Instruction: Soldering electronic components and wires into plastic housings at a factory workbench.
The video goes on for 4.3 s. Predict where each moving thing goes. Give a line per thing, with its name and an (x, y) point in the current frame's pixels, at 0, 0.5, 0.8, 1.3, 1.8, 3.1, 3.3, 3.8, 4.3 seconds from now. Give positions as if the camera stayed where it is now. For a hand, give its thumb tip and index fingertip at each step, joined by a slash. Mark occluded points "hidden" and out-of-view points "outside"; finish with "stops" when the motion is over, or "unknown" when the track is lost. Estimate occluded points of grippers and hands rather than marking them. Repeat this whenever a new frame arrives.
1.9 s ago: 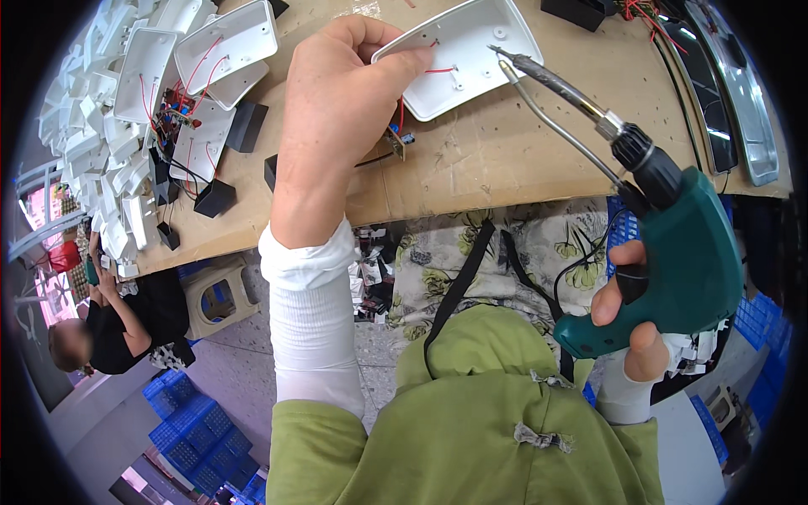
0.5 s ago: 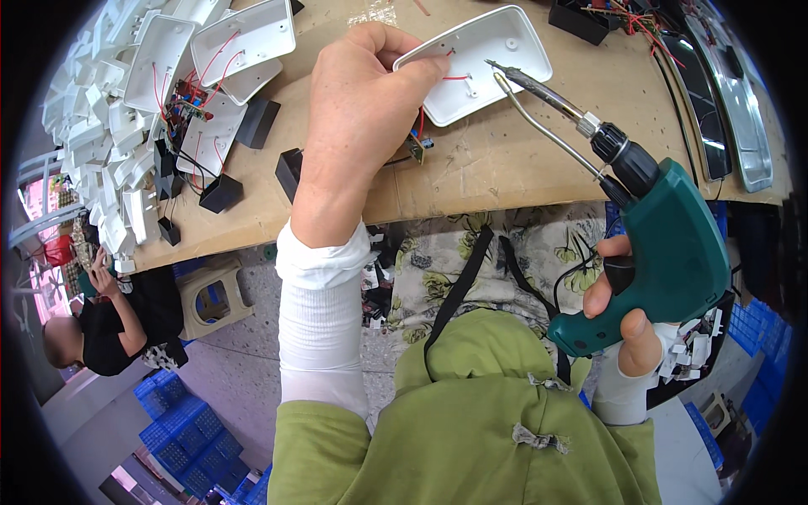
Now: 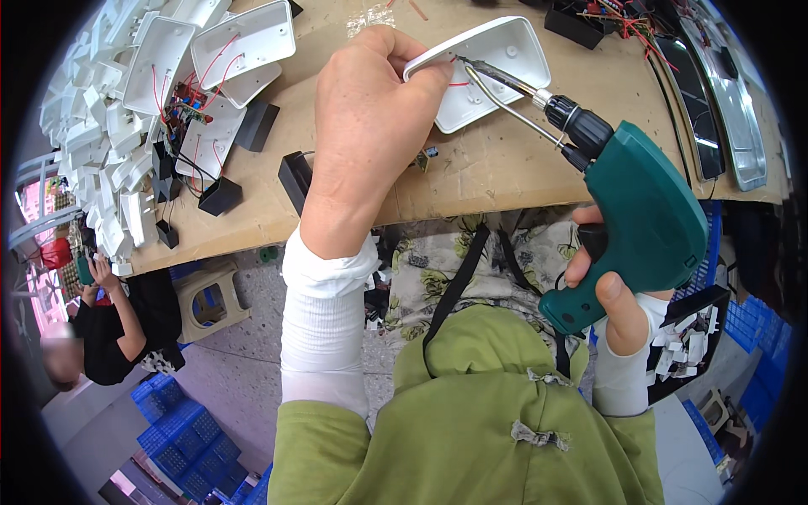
green soldering gun: (641, 202) (639, 200) (640, 201) (687, 227) (708, 215) (721, 174) (717, 159) (719, 161) (721, 169)
white housing with wired circuit: (482, 72) (483, 74) (485, 73) (488, 78) (482, 78) (214, 27) (227, 18) outside (102, 115)
white housing with wired circuit: (159, 66) (159, 66) (159, 66) (159, 66) (159, 66) (159, 66) (159, 66) (159, 66) (145, 186)
left hand: (439, 65)/(421, 67) (444, 69)/(423, 62) (444, 68)/(424, 64) (438, 71)/(424, 73) (437, 73)/(423, 76) (165, 66)/(141, 68) (179, 58)/(157, 46) (209, 46)/(186, 22) (72, 110)/(65, 101)
right hand: (601, 274)/(611, 194) (595, 271)/(606, 194) (597, 271)/(612, 194) (651, 303)/(644, 217) (679, 288)/(673, 200) (697, 233)/(689, 168) (694, 222)/(688, 159) (691, 228)/(682, 155) (693, 241)/(694, 160)

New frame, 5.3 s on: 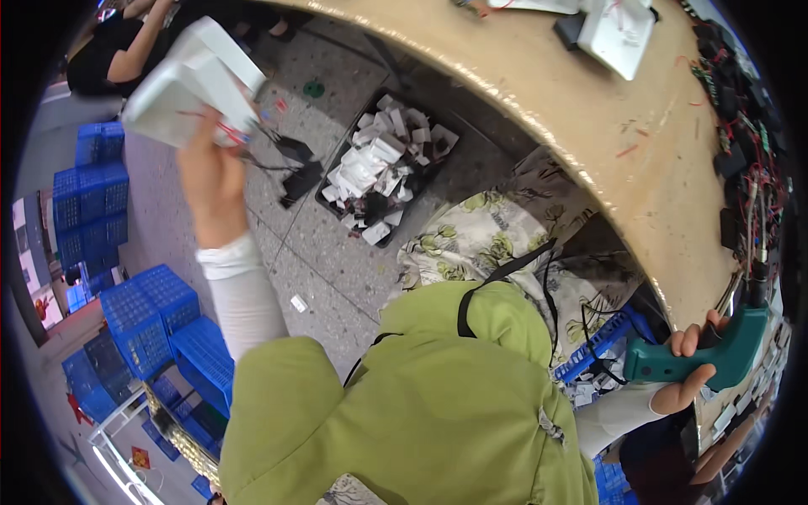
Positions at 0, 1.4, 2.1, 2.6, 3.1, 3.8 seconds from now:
white housing with wired circuit: (177, 104) (365, 148) (361, 154) hidden hidden hidden
white housing with wired circuit: (617, 34) (617, 34) (617, 34) (617, 34) (576, 20) hidden
left hand: (211, 110)/(204, 88) (376, 163)/(350, 174) (289, 158)/(273, 159) unknown
right hand: (711, 368)/(728, 319) (706, 382)/(731, 334) (706, 366)/(723, 310) (705, 366)/(715, 308) stops

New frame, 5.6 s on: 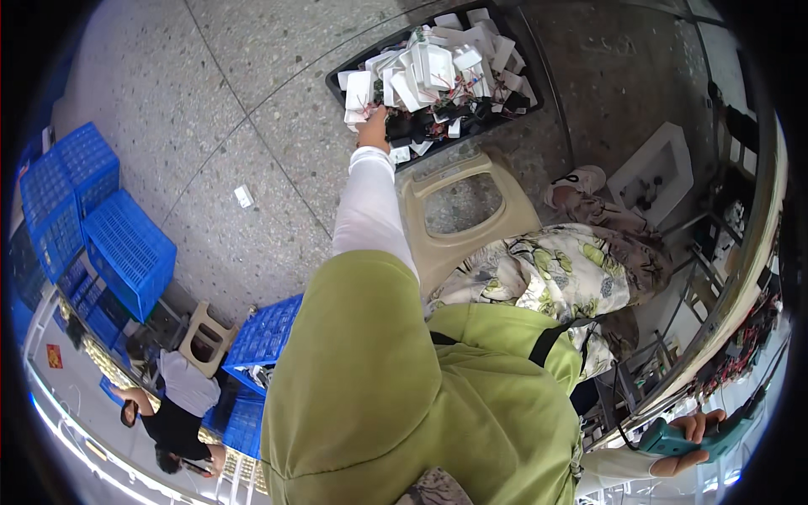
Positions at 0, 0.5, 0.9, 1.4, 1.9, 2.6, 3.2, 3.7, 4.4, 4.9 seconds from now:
green soldering gun: (725, 436) (724, 432) (724, 437) (715, 431) (690, 425) (682, 417) (680, 416) (680, 419) (694, 412) (714, 407)
left hand: (386, 107)/(370, 117) (383, 107)/(371, 101) (380, 115)/(364, 106) (359, 145)/(338, 139) unknown
right hand: (695, 461)/(720, 422) (696, 454)/(721, 419) (696, 455)/(720, 421) (694, 448)/(716, 410) (671, 441)/(692, 403) (662, 435)/(681, 397) (660, 435)/(677, 397) (661, 434)/(679, 400) (677, 425)/(696, 396) (692, 421)/(714, 384)

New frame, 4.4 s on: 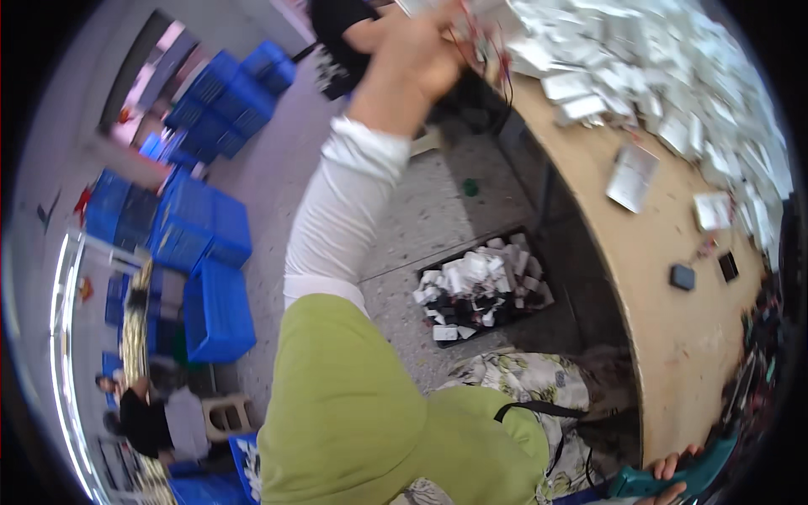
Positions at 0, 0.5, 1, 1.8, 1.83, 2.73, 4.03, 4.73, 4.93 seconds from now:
green soldering gun: (707, 465) (729, 433) (726, 437) (723, 434) (722, 436) (719, 451) (693, 479) stops
white housing with wired circuit: (427, 6) (432, 274) (459, 266) (474, 266) stops
white housing with wired circuit: (631, 177) (631, 177) (631, 177) (631, 177) (631, 177) hidden (695, 198) (575, 67) (477, 84)
white housing with wired circuit: (712, 211) (712, 211) (712, 211) (712, 211) (712, 211) (712, 211) (712, 211) (624, 82) (525, 89)
left hand: outside (434, 281)/(432, 272) (461, 275)/(447, 272) (470, 279)/(437, 280) (471, 280)/(438, 281) (471, 277)/(432, 279) (708, 208)/(705, 200) (592, 70)/(600, 61) (494, 85)/(503, 72)
right hand: (684, 487)/(704, 451) (699, 462)/(722, 422) (699, 465)/(720, 433) (693, 467)/(714, 434) (693, 468)/(714, 434) (689, 482)/(712, 443) (667, 500)/(685, 462) outside/(683, 473) (663, 502)/(686, 462)

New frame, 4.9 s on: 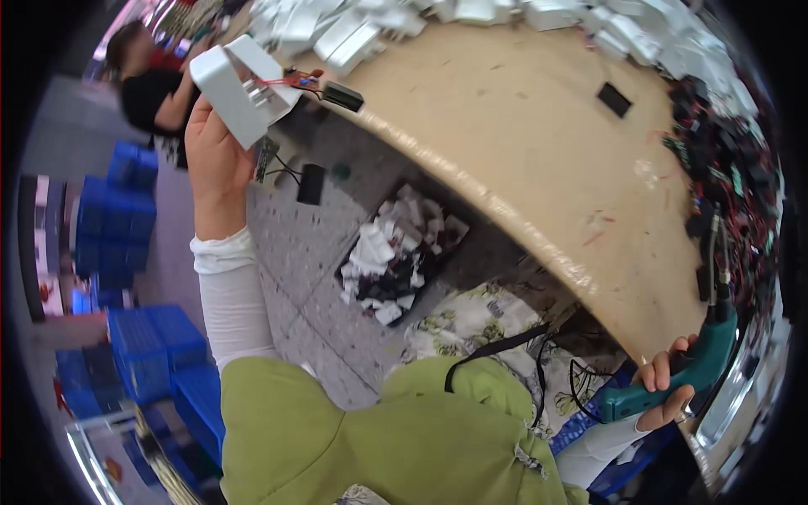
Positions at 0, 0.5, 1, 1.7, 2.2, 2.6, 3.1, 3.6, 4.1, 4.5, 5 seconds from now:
green soldering gun: (711, 353) (703, 311) (700, 305) (699, 294) (713, 332) (720, 342) (719, 350) (717, 364) (721, 377) (714, 387) (712, 390)
white housing with wired circuit: (231, 96) (335, 278) (363, 283) (362, 277) hidden hidden hidden hidden hidden hidden hidden
white housing with wired circuit: (263, 71) (346, 279) hidden hidden hidden hidden hidden hidden hidden hidden hidden
empty white plastic housing: hidden hidden hidden hidden hidden hidden outside outside (651, 207) (651, 240) (650, 240)
left hand: (232, 90)/(238, 70) (332, 276)/(335, 273) (367, 291)/(364, 285) (350, 286)/(352, 295) (268, 209)/(271, 199) outside outside outside (635, 232)/(655, 167) (620, 253)/(657, 222) (597, 28)/(572, 21)
right hand: (686, 391)/(692, 332) (680, 364)/(688, 293) (672, 368)/(692, 294) (668, 362)/(690, 282) (689, 382)/(696, 319) (697, 385)/(698, 324) (700, 388)/(699, 331) (695, 402)/(699, 344) (695, 420)/(703, 359) (688, 427)/(696, 367) (687, 428)/(697, 367)

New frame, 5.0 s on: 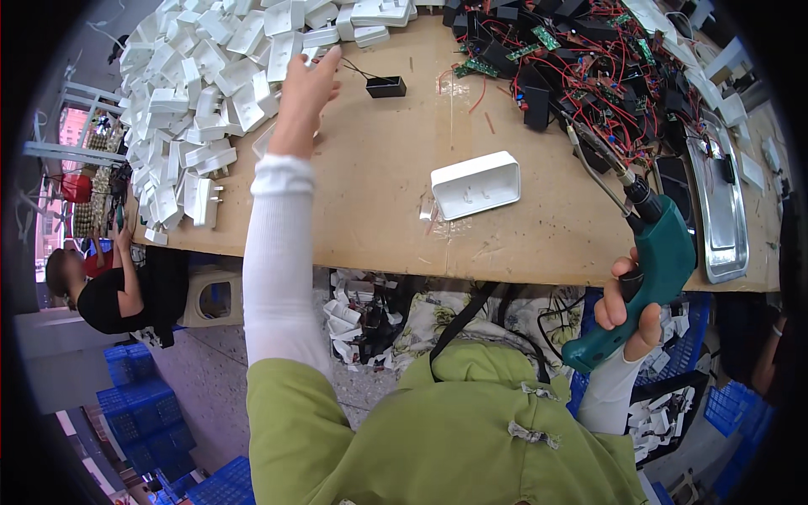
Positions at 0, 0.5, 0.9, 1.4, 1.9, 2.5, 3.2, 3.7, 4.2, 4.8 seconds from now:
green soldering gun: (664, 250) (650, 217) (642, 220) (647, 232) (649, 230) (645, 228) (642, 224) (642, 222) (635, 217) (633, 202)
black box with wired circuit board: (386, 87) (411, 106) (410, 112) (408, 105) (411, 100) (408, 101) (338, 128) (333, 159) (385, 151) (384, 128)
left hand: (334, 53)/(321, 61) (382, 109)/(367, 87) (381, 124)/(373, 110) (368, 95)/(365, 73) (393, 82)/(367, 56) (385, 82)/(362, 59) (296, 88)/(306, 74) (284, 107)/(295, 91) (376, 97)/(395, 103) (390, 135)/(373, 132)
right hand: (658, 309)/(632, 241) (652, 288)/(615, 219) (644, 290)/(606, 221) (647, 300)/(614, 230) (650, 294)/(618, 227) (648, 285)/(616, 225) (646, 279)/(614, 221) (644, 277)/(614, 222) (640, 266)/(613, 217) (638, 243)/(613, 201)

